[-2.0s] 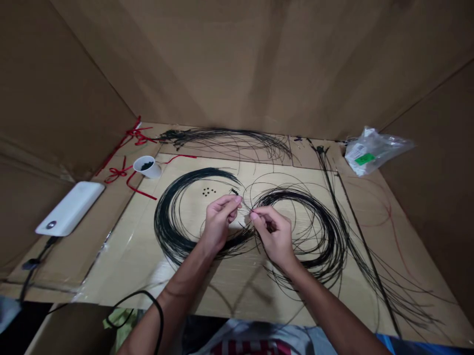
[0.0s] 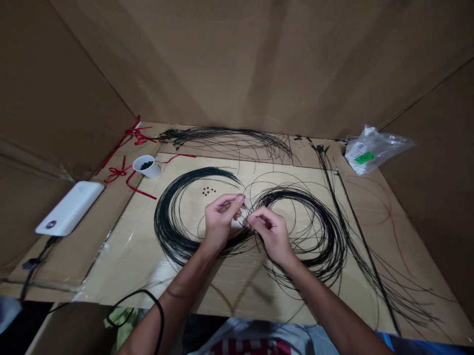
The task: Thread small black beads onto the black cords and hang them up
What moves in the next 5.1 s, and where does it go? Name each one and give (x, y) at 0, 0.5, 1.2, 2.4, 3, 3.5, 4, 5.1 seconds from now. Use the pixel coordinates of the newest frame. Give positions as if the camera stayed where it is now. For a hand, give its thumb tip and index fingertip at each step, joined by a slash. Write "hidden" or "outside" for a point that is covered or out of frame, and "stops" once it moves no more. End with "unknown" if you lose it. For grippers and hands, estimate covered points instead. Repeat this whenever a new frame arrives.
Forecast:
thin black cord with beaded tip: (246, 211) (244, 207) (238, 192) (50, 130) (194, 137) hidden hidden hidden
left hand: (244, 199)/(243, 200) (241, 196)/(240, 194) (225, 180)/(218, 175) unknown
right hand: (249, 218)/(249, 227) (247, 216)/(247, 225) (256, 204)/(252, 217) (400, 164)/(378, 178) (444, 121)/(400, 152) unknown

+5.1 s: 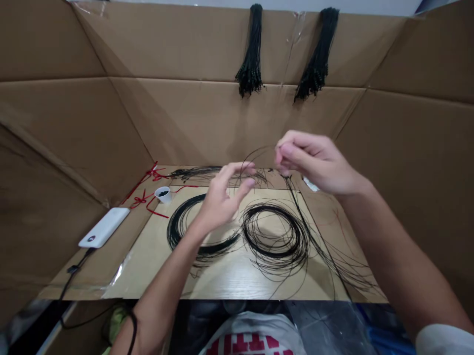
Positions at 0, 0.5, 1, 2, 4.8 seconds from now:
thin black cord with beaded tip: (259, 148) (249, 163) (231, 166) hidden hidden
thin black cord: hidden hidden hidden (241, 235) (221, 181)
left hand: (255, 182)/(252, 171) (182, 184)/(171, 204) (185, 165)/(183, 171) (206, 201)/(208, 204) (183, 168)/(178, 176)
right hand: (281, 150)/(280, 164) (327, 125)/(329, 135) (276, 161)/(276, 166) (244, 237)/(244, 238) (264, 193)/(262, 195)

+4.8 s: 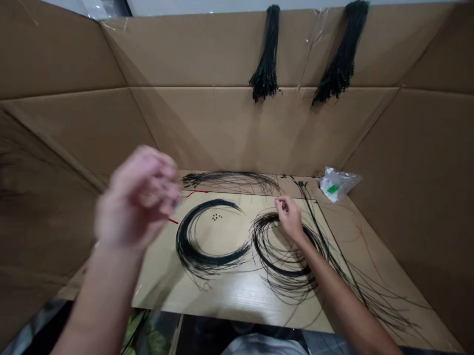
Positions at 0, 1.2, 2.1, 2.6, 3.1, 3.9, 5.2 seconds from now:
thin black cord: (233, 189) (258, 229) (252, 225) (250, 226) (253, 227) (253, 223) (254, 221)
small black bead: hidden hidden hidden hidden (211, 217) (245, 217) (250, 219)
left hand: (195, 181)/(190, 187) (259, 236)/(260, 236) (251, 223)/(251, 225) (248, 223)/(249, 225) (211, 218)/(212, 218) (246, 217)/(244, 216) (250, 220)/(249, 218)
right hand: (278, 201)/(276, 204) (257, 215)/(259, 218) (254, 224)/(252, 228) (253, 225)/(251, 230) (255, 223)/(255, 229) (257, 224)/(257, 227) (257, 222)/(256, 225)

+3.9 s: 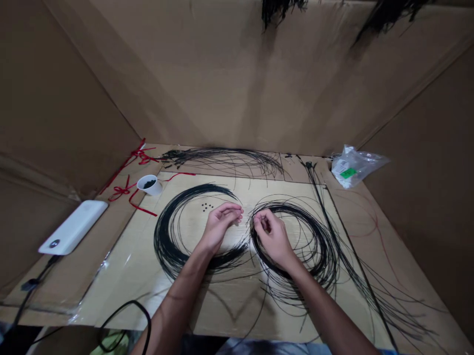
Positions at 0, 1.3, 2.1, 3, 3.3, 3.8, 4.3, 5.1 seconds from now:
small black bead: (241, 212) (247, 214) (249, 215) (250, 216) stops
left hand: (243, 213)/(240, 210) (248, 217)/(247, 213) (250, 220)/(248, 213) (252, 221)/(249, 214) stops

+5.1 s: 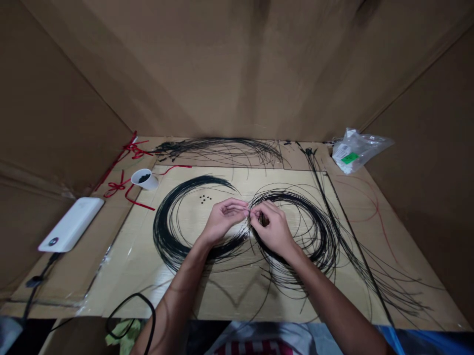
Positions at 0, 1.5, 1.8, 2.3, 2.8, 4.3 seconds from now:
left hand: (250, 215)/(247, 207) (249, 211)/(245, 209) (250, 213)/(247, 211) (250, 213)/(246, 212) (245, 209)/(242, 209) (243, 207)/(241, 203)

